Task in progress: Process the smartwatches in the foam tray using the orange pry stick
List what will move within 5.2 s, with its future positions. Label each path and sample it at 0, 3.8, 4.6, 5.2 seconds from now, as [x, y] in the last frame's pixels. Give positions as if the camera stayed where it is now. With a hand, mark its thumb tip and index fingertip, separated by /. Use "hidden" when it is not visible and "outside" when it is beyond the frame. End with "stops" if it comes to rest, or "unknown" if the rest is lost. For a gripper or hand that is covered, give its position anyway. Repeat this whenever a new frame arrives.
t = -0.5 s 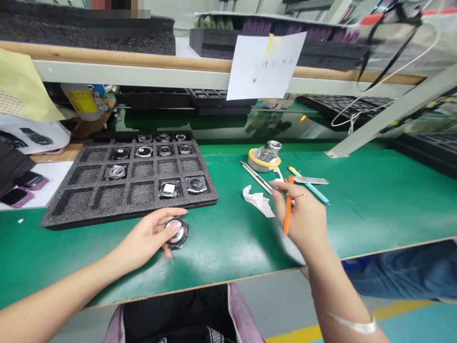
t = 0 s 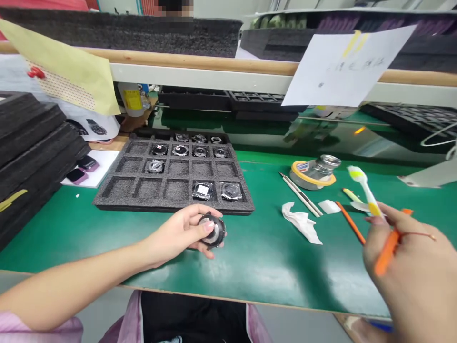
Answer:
round black smartwatch: [212, 231] [203, 219] [201, 218] [198, 214]
white and yellow toothbrush: [374, 208] [245, 251] [270, 234] [242, 246]
orange pry stick: [391, 244] [279, 279] [293, 273] [268, 278]
left hand: [222, 224]/[220, 218] [213, 208]/[199, 211] [211, 205]/[200, 207] [208, 202]/[193, 206]
right hand: [367, 218]/[356, 208] [262, 244]/[258, 232] [272, 240]/[271, 224] [266, 243]/[255, 230]

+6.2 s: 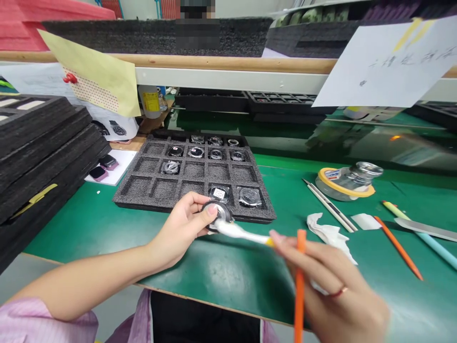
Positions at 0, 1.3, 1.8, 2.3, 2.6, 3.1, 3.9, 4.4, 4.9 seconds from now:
round black smartwatch: [218, 215] [221, 223] [218, 221] [226, 229] [225, 229] [224, 234] [218, 236] [219, 234] [193, 192]
white and yellow toothbrush: [270, 242] [286, 242] [312, 229] [308, 234] [312, 241] [297, 227] [277, 237] [313, 215] [320, 220]
orange pry stick: [300, 288] [325, 287] [347, 284] [356, 286] [364, 288] [347, 281] [318, 286] [336, 248] [291, 289]
left hand: [226, 204]/[211, 207] [232, 214]/[227, 208] [228, 207]/[228, 211] [234, 221]/[224, 218] [236, 224]/[228, 219] [244, 248]/[228, 235] [229, 252]/[228, 242] [233, 246]/[229, 239] [207, 205]/[197, 182]
right hand: [296, 252]/[285, 237] [293, 245]/[291, 238] [306, 237]/[311, 230] [302, 240]/[308, 238] [304, 243]/[307, 242] [296, 236]/[303, 236] [282, 248]/[282, 241] [317, 221]/[319, 218] [268, 263]/[265, 246]

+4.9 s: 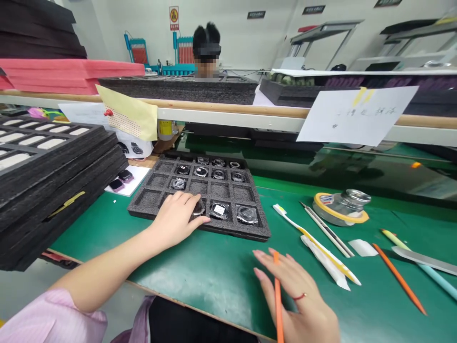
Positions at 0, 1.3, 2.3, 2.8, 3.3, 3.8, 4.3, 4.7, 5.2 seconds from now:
round black smartwatch: [178, 184] [176, 184] [221, 226] [217, 234] [225, 238] [221, 231] [223, 231] [221, 233] [217, 236]
orange pry stick: [278, 298] [282, 292] [271, 256] [256, 268] [278, 261] [318, 240] [306, 252] [280, 259] [249, 265]
clear protective film: hidden hidden [222, 227] [219, 236] [228, 243] [269, 216] [253, 224] [229, 247] hidden
left hand: [209, 219]/[201, 198] [182, 184]/[179, 178] [229, 237]/[224, 235] [233, 241]/[227, 236] [221, 224]/[238, 244] [217, 216]/[242, 233] [218, 218]/[241, 233] [218, 218]/[232, 240] [220, 223]/[225, 238]
right hand: [260, 274]/[258, 258] [245, 247]/[234, 242] [229, 230]/[233, 224] [223, 238]/[216, 224] [230, 233]/[230, 240] [273, 206]/[271, 203] [262, 214]/[264, 216] [231, 234]/[231, 233] [213, 255]/[215, 220]

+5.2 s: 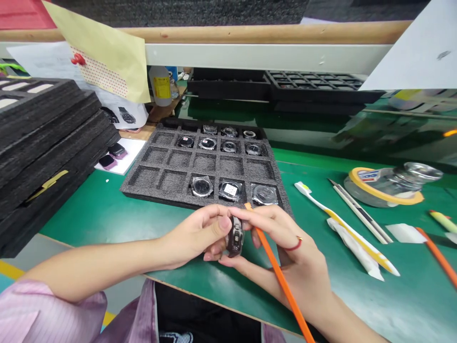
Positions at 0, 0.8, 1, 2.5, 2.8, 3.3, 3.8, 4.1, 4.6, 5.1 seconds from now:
round black smartwatch: [235, 236] [236, 236] [235, 235] [244, 228] [245, 229] [250, 239] [247, 235] [245, 229] [241, 223] [237, 217]
orange pry stick: [280, 274] [281, 275] [281, 275] [312, 278] [316, 278] [328, 277] [326, 278] [319, 276] [353, 277] [319, 285]
clear protective film: hidden hidden hidden [252, 239] [254, 234] [261, 248] [259, 239] [259, 234] [254, 230] [249, 221]
left hand: [237, 216]/[239, 228] [245, 218]/[233, 226] [245, 218]/[230, 223] [248, 254]/[248, 207] [255, 256]/[244, 213] [259, 266]/[246, 219] [257, 263]/[246, 215] [253, 258]/[242, 211] [251, 248]/[242, 206] [248, 242]/[243, 201]
right hand: [224, 250]/[228, 210] [227, 251]/[232, 211] [227, 250]/[232, 210] [248, 231]/[246, 208] [239, 229]/[248, 214] [248, 218]/[248, 217] [246, 223]/[246, 214] [244, 234]/[244, 209] [283, 201]/[257, 192] [264, 241]/[274, 254]

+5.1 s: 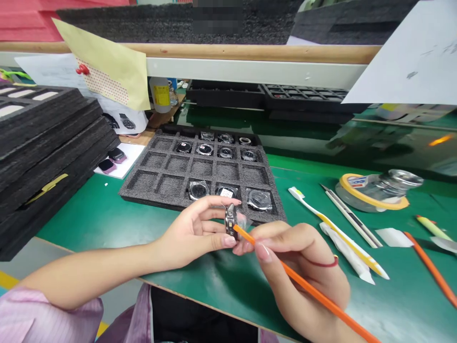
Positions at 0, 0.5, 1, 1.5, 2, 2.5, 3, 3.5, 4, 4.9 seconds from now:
round black smartwatch: [231, 220] [230, 223] [234, 232] [231, 221] [233, 223] [237, 232] [238, 236] [235, 233] [232, 228] hidden
orange pry stick: [303, 283] [288, 281] [294, 280] [324, 290] [300, 277] [308, 278] [306, 282] [301, 279] [316, 232] hidden
clear protective film: [242, 224] [240, 219] [241, 220] [242, 221] [244, 223] [247, 234] [246, 247] [244, 244] [240, 238] hidden
left hand: [240, 244]/[237, 205] [241, 246]/[235, 205] [244, 254]/[236, 213] [239, 242]/[237, 201] [236, 248]/[239, 201] [242, 260]/[246, 207] [241, 263]/[244, 213] [240, 259]/[240, 213] [237, 251]/[244, 205] unknown
right hand: [255, 243]/[264, 254] [255, 247]/[264, 258] [255, 238]/[263, 254] [266, 242]/[268, 262] [237, 236]/[240, 209] [244, 239]/[250, 238] [242, 239]/[247, 245] [241, 238]/[247, 244] [307, 210]/[289, 207] [112, 120]/[116, 114]

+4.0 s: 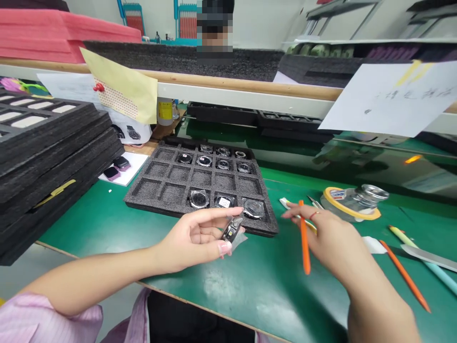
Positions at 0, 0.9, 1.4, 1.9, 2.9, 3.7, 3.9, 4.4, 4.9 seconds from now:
round black smartwatch: [231, 231] hidden hidden hidden [199, 207] [199, 204] [198, 202] [196, 203] [194, 203]
orange pry stick: [304, 238] hidden hidden hidden [287, 236] stops
clear protective film: [239, 239] hidden hidden hidden [213, 204] [208, 210] [206, 202] hidden hidden
right hand: [296, 218]/[281, 215] [122, 131]/[126, 125] unknown

